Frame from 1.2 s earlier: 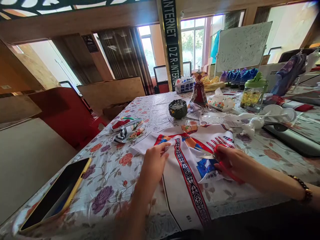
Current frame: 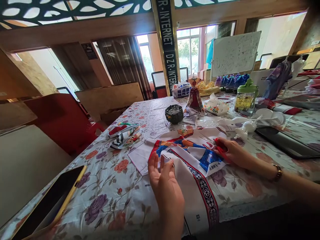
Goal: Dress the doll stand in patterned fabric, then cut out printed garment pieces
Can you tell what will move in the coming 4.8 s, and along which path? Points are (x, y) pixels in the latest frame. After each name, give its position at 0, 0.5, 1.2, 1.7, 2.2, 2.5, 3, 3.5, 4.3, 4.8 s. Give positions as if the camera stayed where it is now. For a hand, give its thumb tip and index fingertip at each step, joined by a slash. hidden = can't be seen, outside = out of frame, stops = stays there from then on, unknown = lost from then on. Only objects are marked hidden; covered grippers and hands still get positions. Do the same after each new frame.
red-handled scissors: (216, 147) (216, 146) (216, 146) (216, 146) (216, 146) (216, 146) (216, 145) (216, 145) (196, 135) (199, 125)
left hand: (171, 159)/(157, 152) (186, 171)/(180, 157) (183, 181)/(178, 168) (186, 174)/(192, 168) (180, 173)/(177, 169) (174, 176)/(169, 168) (168, 155)/(168, 153) unknown
right hand: (215, 150)/(216, 148) (215, 150)/(215, 148) (215, 150)/(215, 148) (216, 151)/(214, 147) (215, 150)/(214, 147) (215, 150)/(215, 148) (215, 150)/(214, 148) (214, 150)/(216, 148) (189, 147)/(194, 144) (189, 131)/(196, 133)

